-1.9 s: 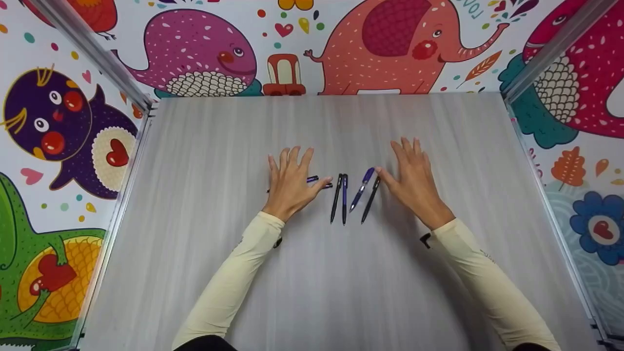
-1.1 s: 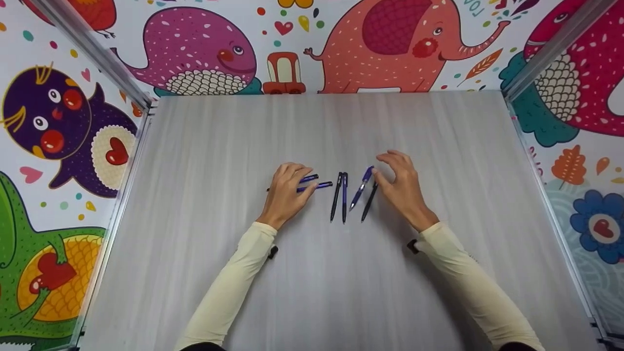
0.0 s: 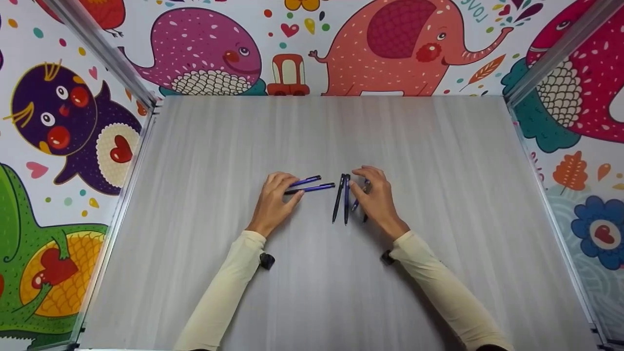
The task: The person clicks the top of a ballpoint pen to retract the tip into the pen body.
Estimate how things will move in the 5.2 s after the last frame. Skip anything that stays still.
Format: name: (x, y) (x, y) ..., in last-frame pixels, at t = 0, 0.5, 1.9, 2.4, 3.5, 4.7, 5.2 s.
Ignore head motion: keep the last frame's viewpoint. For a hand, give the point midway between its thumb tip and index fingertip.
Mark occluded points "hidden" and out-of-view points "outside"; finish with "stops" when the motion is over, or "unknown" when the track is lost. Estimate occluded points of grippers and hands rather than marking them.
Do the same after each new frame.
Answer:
blue ballpoint pen with black grip: (309, 189) (309, 189) (309, 189) (308, 185) (315, 187) (348, 186) (363, 184)
left hand: (300, 191) (297, 193) (296, 196) (295, 197) (295, 196) (331, 196) (343, 199)
right hand: (351, 182) (345, 184) (333, 188) (333, 192) (332, 189) (362, 179) (366, 175)

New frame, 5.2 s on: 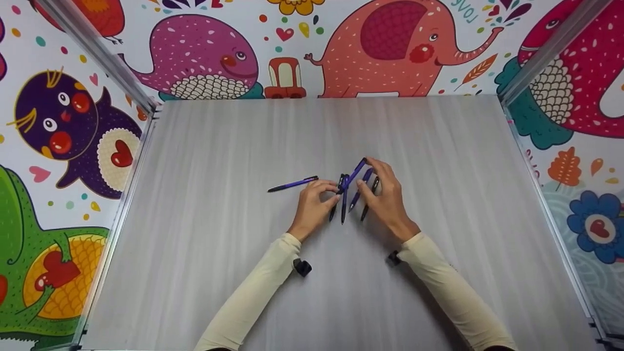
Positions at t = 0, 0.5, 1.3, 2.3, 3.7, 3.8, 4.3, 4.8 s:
blue ballpoint pen with black grip: (351, 176) (353, 181) (355, 191) (353, 197) (350, 196) (349, 197) (345, 198) (338, 197)
left hand: (339, 198) (347, 203) (354, 214) (353, 215) (349, 215) (347, 216) (338, 216) (328, 211)
right hand: (362, 174) (358, 174) (353, 179) (353, 184) (353, 184) stops

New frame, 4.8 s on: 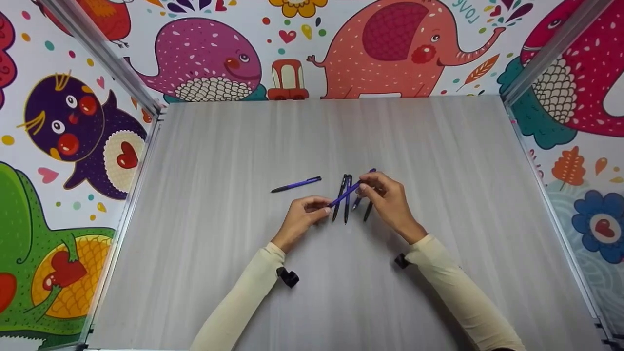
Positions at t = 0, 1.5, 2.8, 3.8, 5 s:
blue ballpoint pen with black grip: (341, 197) (313, 201) (304, 203) stops
left hand: (331, 211) (300, 211) (291, 211) (291, 210) (282, 198)
right hand: (359, 188) (339, 202) (328, 205) (328, 204) (326, 191)

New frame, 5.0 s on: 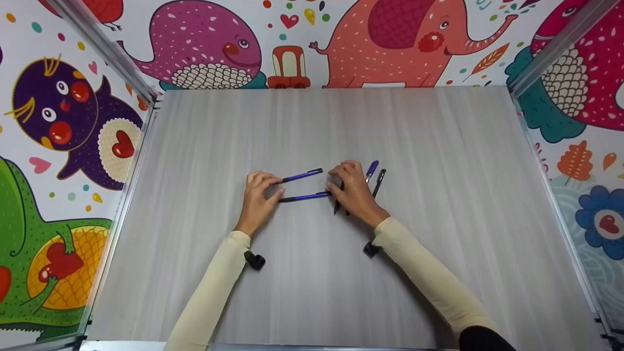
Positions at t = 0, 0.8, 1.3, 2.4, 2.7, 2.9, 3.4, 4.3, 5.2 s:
blue ballpoint pen with black grip: (297, 176) (297, 176) (300, 175) (311, 175) (319, 174) (325, 174) (338, 173) (359, 175) (366, 173)
left hand: (282, 190) (285, 184) (287, 185) (298, 183) (306, 182) (312, 181) (324, 180) (345, 183) (359, 189)
right hand: (327, 184) (321, 175) (320, 176) (333, 176) (340, 175) (347, 176) (361, 176) (381, 174) (373, 164)

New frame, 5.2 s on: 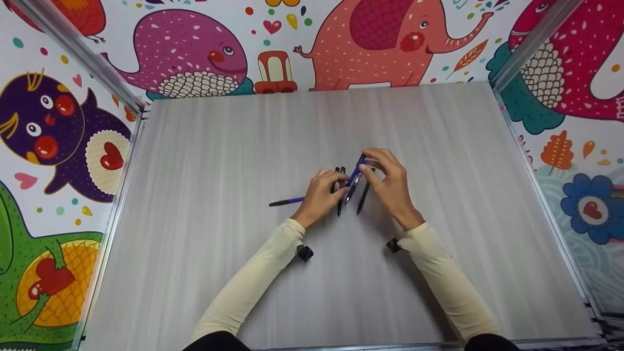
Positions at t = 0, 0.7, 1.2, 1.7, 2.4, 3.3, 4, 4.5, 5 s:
blue ballpoint pen with black grip: (355, 173) (356, 181) (356, 187) (355, 189) (354, 191) (347, 187) (336, 184) (323, 184) (317, 183)
left hand: (349, 189) (357, 198) (357, 203) (355, 204) (357, 204) (341, 202) (327, 195) (316, 192) (307, 190)
right hand: (361, 164) (353, 167) (350, 172) (349, 174) (351, 176) (363, 172) (358, 177) (350, 181) (342, 185)

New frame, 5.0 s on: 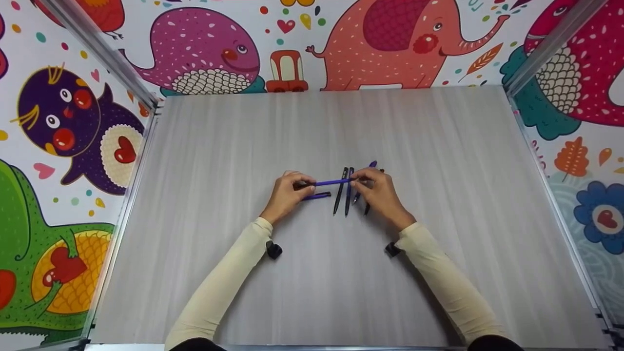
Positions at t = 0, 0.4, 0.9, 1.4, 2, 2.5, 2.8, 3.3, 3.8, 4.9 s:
blue ballpoint pen with black grip: (326, 182) (322, 183) (316, 184) (309, 186) (307, 186) (307, 183) (306, 177) stops
left hand: (315, 189) (310, 189) (305, 190) (298, 191) (295, 193) (293, 187) (303, 191) (328, 202) (337, 207) (338, 209)
right hand: (350, 185) (346, 186) (340, 189) (331, 189) (331, 189) (335, 183) (348, 177) (350, 175) (347, 174) (345, 176)

